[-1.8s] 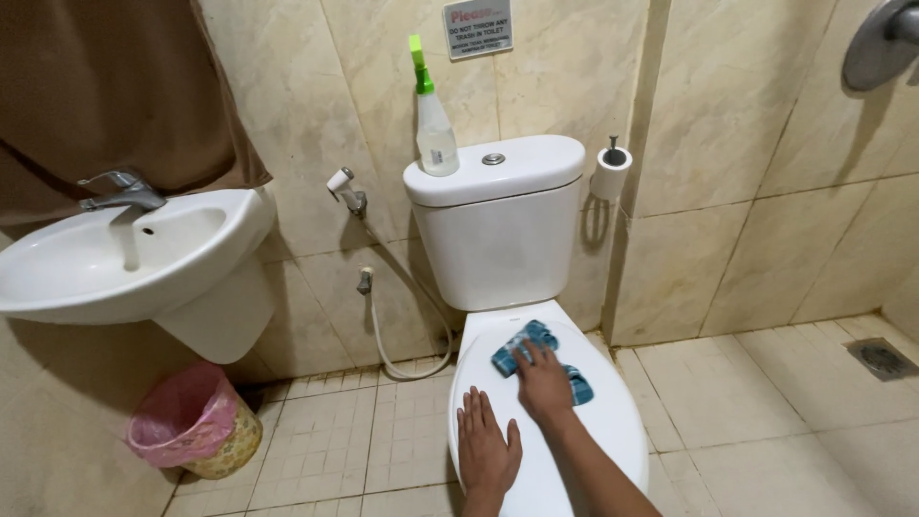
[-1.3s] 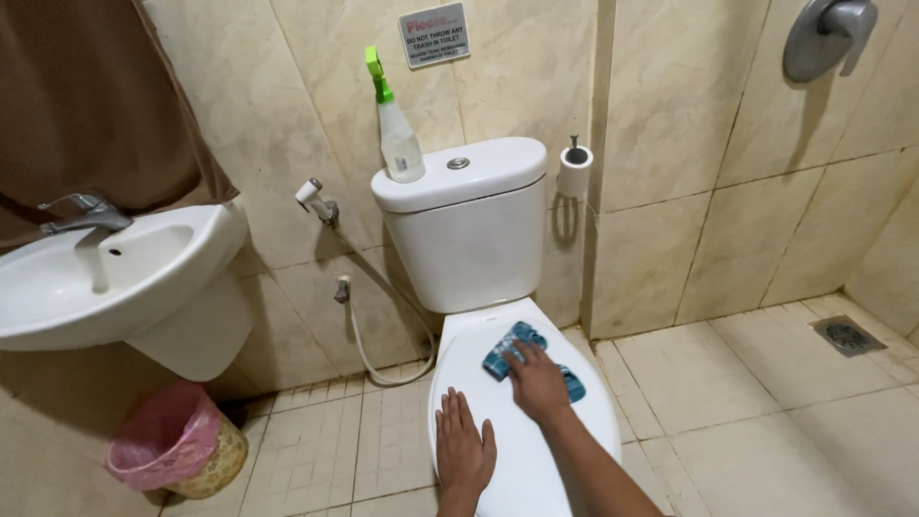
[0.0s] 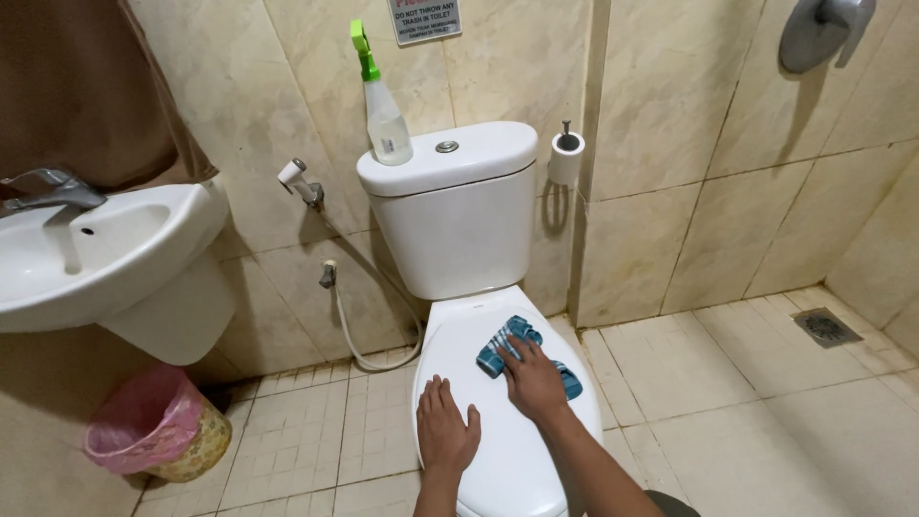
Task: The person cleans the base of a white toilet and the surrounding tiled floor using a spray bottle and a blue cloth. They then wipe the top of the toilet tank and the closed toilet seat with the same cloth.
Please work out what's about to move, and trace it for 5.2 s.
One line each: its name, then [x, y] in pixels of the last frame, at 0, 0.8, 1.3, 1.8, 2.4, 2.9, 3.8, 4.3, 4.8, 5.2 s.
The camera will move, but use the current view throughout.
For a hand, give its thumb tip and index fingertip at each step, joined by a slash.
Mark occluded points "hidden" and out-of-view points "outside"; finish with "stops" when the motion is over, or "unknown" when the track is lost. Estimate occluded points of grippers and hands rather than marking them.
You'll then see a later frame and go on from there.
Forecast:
blue patterned cloth: [526, 358] [541, 366] [548, 370] [564, 369] [558, 363] [512, 379] [537, 359] [503, 371] [537, 357] [500, 363]
right hand: [506, 372]/[501, 348] [520, 377]/[515, 352] [524, 376]/[528, 351] [542, 370]/[542, 348] [536, 367]/[535, 344] [499, 393]/[487, 363] [518, 368]/[511, 343] [488, 382]/[477, 355] [518, 361]/[517, 337] [486, 379]/[474, 354]

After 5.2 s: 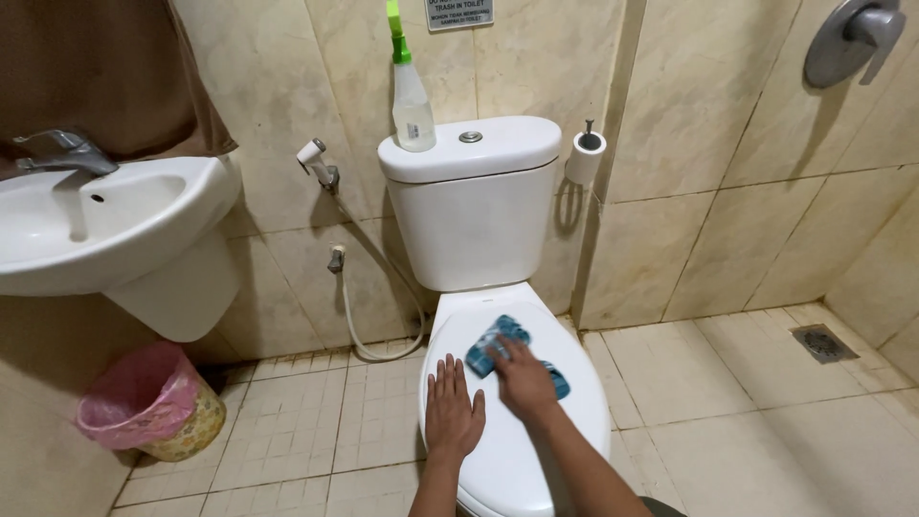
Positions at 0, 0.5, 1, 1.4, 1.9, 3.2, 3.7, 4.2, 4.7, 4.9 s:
blue patterned cloth: [514, 358] [525, 354] [560, 350] [528, 355] [570, 352] [527, 353] [521, 357] [553, 354] [568, 351] [564, 351]
right hand: [500, 373]/[488, 347] [513, 365]/[506, 339] [539, 354]/[534, 330] [514, 364]/[509, 339] [551, 352]/[553, 328] [510, 366]/[499, 342] [507, 368]/[502, 341] [536, 356]/[535, 333] [548, 354]/[544, 331] [545, 354]/[545, 331]

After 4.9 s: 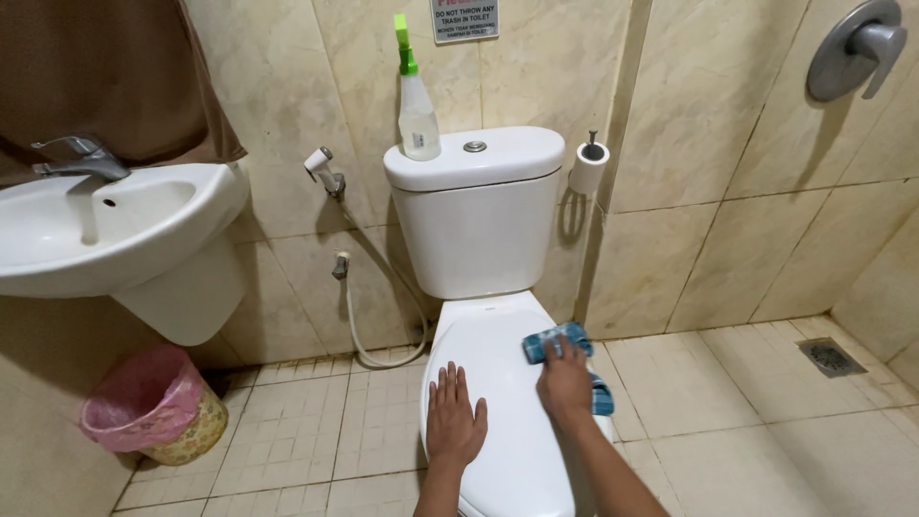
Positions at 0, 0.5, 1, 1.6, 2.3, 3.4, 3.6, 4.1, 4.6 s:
blue patterned cloth: [566, 362] [561, 359] [539, 368] [533, 367] [558, 366] [515, 373] [565, 364] [520, 368] [537, 363]
right hand: [547, 365]/[547, 341] [540, 369]/[532, 346] [521, 378]/[515, 353] [520, 377]/[517, 350] [540, 371]/[542, 346] [500, 387]/[490, 360] [543, 368]/[539, 345] [507, 381]/[495, 356] [521, 372]/[516, 347]

